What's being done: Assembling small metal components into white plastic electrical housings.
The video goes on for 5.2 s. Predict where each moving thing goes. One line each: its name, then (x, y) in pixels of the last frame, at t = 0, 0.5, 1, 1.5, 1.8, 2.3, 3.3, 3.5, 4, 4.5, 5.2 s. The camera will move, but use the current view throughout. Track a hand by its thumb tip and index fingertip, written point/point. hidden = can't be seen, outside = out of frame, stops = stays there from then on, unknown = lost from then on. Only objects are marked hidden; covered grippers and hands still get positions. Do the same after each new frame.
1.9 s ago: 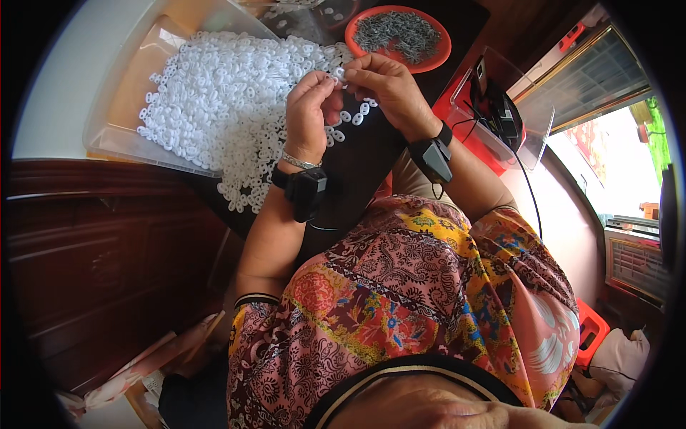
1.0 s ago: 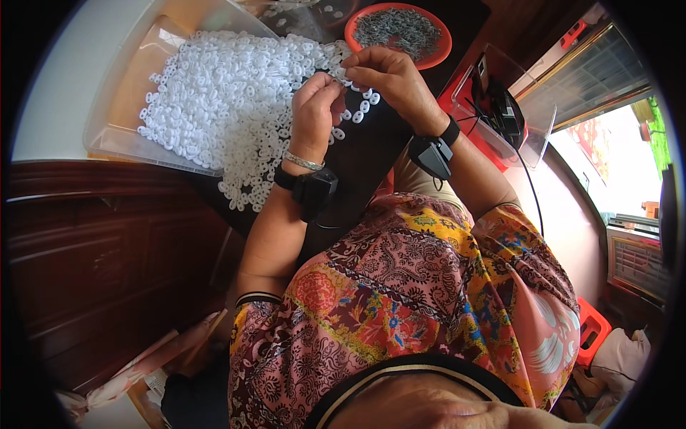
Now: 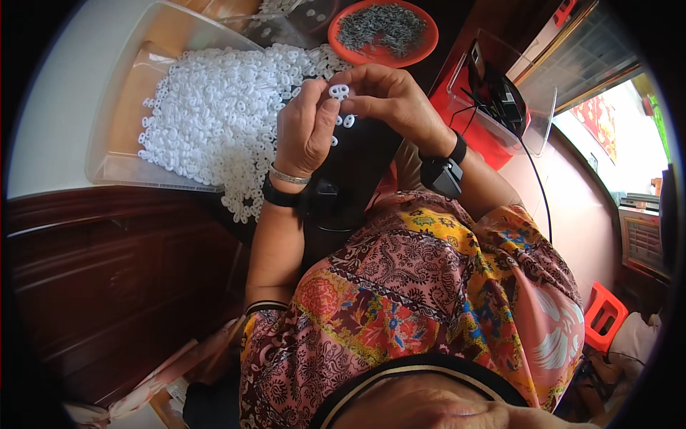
white oval plastic housing: (339, 91) (338, 107) (308, 96) hidden hidden hidden hidden hidden hidden hidden hidden
left hand: (333, 96)/(331, 93) (337, 109)/(330, 111) (304, 100)/(311, 108) (265, 88)/(279, 95) (270, 84)/(281, 92) (279, 82)/(288, 89) (314, 90)/(322, 93) (314, 90)/(321, 94) (304, 89)/(310, 94) unknown
right hand: (346, 107)/(333, 83) (345, 119)/(333, 102) (314, 96)/(305, 91) (278, 27)/(271, 13) (322, 93)/(318, 87) (320, 88)/(318, 83) (328, 99)/(317, 86) (346, 76)/(336, 67) (389, 31)/(383, 26) (373, 48)/(371, 46) (345, 54)/(340, 53)

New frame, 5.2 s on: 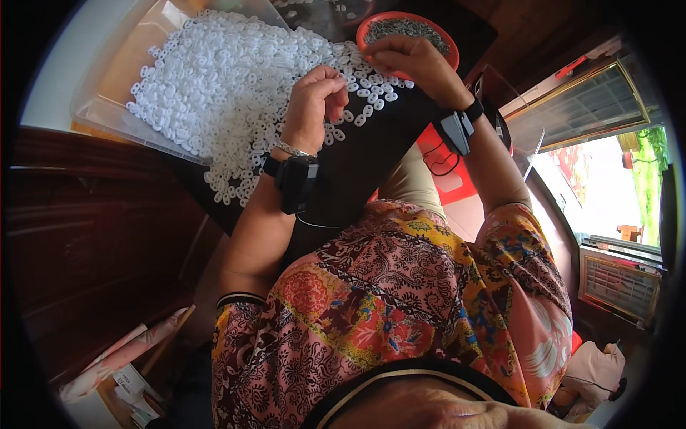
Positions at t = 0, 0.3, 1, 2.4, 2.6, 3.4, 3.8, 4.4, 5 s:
white plastic insert: (343, 78) (345, 80) (347, 78) hidden hidden hidden (283, 239) (328, 245) (334, 295)
small metal spring: (362, 53) (357, 62) (359, 82) hidden hidden hidden hidden (342, 236) (335, 287)
left hand: (339, 79)/(342, 84) (341, 80)/(345, 87) (343, 79)/(346, 89) (118, 193)/(125, 190) (158, 252)/(171, 245) (291, 235)/(292, 238) (276, 243)/(288, 244) (320, 248)/(330, 248) (331, 299)/(337, 297)
right hand: (377, 55)/(370, 54) (366, 60)/(359, 66) (369, 81)/(360, 90) (387, 119)/(388, 140) (396, 118)/(397, 135) (368, 137)/(368, 137) (362, 144)/(360, 143) (345, 228)/(342, 226) (340, 287)/(338, 281)

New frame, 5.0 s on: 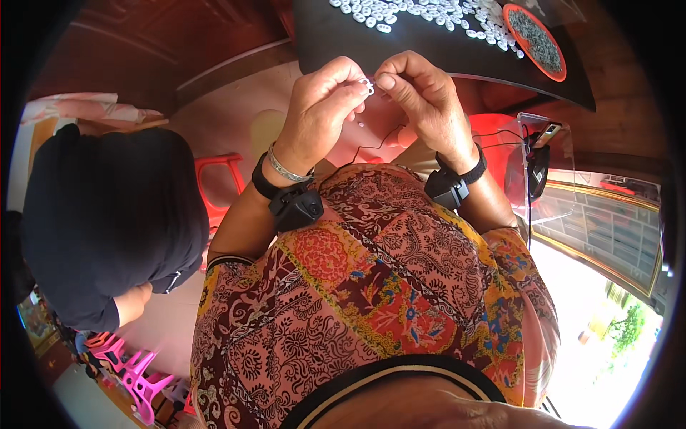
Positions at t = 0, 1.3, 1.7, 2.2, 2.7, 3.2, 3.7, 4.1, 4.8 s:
white plastic insert: (367, 87) (352, 100) (343, 111) (321, 120) (265, 126) (237, 130) (217, 134) (213, 148) (219, 141)
small metal spring: (374, 82) (355, 98) (350, 107) (325, 116) hidden hidden hidden hidden hidden
left hand: (362, 85)/(364, 95) (352, 103)/(349, 109) (340, 110)/(342, 120) (316, 122)/(322, 131) (239, 146)/(245, 148) (229, 134)/(231, 136) (216, 136)/(218, 135) (211, 150)/(213, 147) (218, 138)/(222, 145)
right hand: (382, 81)/(380, 82) (362, 100)/(363, 108) (366, 113)/(359, 104) (330, 117)/(333, 117) (311, 147)/(314, 145) (351, 150)/(358, 150) (393, 144)/(395, 145) (378, 146)/(384, 146) (380, 137)/(384, 133)

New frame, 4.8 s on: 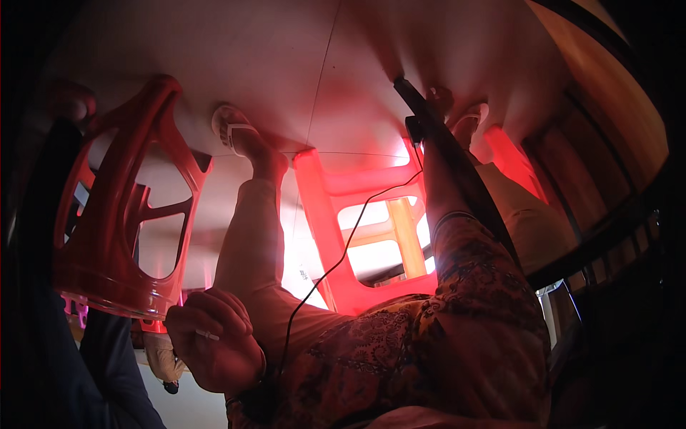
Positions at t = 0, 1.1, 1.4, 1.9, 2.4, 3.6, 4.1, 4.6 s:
white plastic insert: (207, 335) hidden hidden outside (529, 411) (531, 402) (534, 395) (534, 393)
white oval plastic housing: hidden hidden hidden (428, 419) (530, 395) (542, 395) (539, 392) (536, 391)
left hand: (204, 339)/(212, 324) (281, 332)/(288, 323) (235, 306)/(242, 298) outside (527, 416)/(527, 410) (531, 405)/(527, 402) (534, 398)/(529, 394) (533, 397)/(529, 392)
right hand: (427, 88)/(435, 85) (396, 103)/(397, 104) (361, 126)/(359, 122) (429, 401)/(429, 408) (528, 394)/(534, 395) (534, 398)/(541, 399) (533, 393)/(542, 393) (528, 390)/(540, 390)

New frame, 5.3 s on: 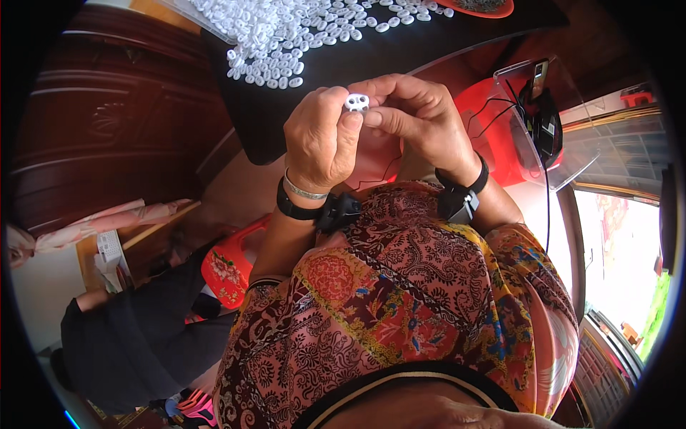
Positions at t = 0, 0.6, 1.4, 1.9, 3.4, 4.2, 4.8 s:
white plastic insert: hidden hidden hidden hidden hidden (294, 88) (329, 93)
left hand: (358, 110)/(349, 97) (349, 113)/(348, 111) (309, 109)/(313, 114) (285, 110)/(295, 114) (293, 111)/(300, 117) (289, 92)/(291, 74) (325, 95)/(327, 99)
right hand: (369, 120)/(355, 96) (363, 119)/(351, 111) outside (304, 51)/(300, 47) (295, 33)/(294, 28) (302, 84)/(303, 93) (339, 89)/(339, 102)

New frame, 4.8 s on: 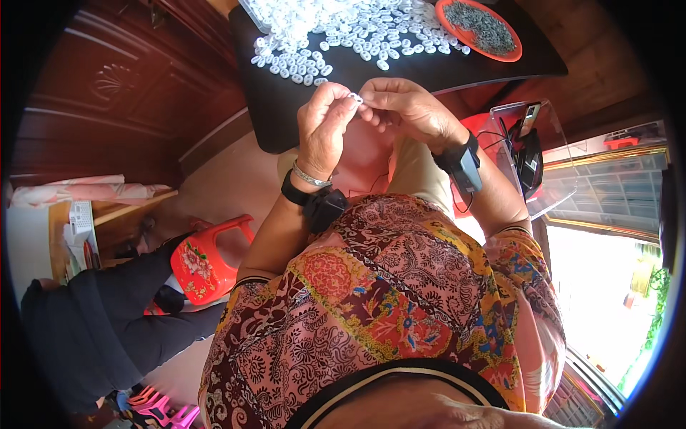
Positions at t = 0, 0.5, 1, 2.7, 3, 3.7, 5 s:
white plastic insert: (356, 98) (363, 102) (369, 88) (369, 91) (368, 91) (366, 91) (367, 107)
left hand: (353, 98)/(353, 102) (363, 103)/(365, 111) (365, 86)/(367, 97) (366, 90)/(369, 98) unknown
right hand: (366, 96)/(362, 108) (378, 104)/(376, 102) (452, 43)/(452, 37) (456, 25)/(453, 23) (456, 25)/(455, 24) (466, 26)/(465, 25) (380, 95)/(376, 99)

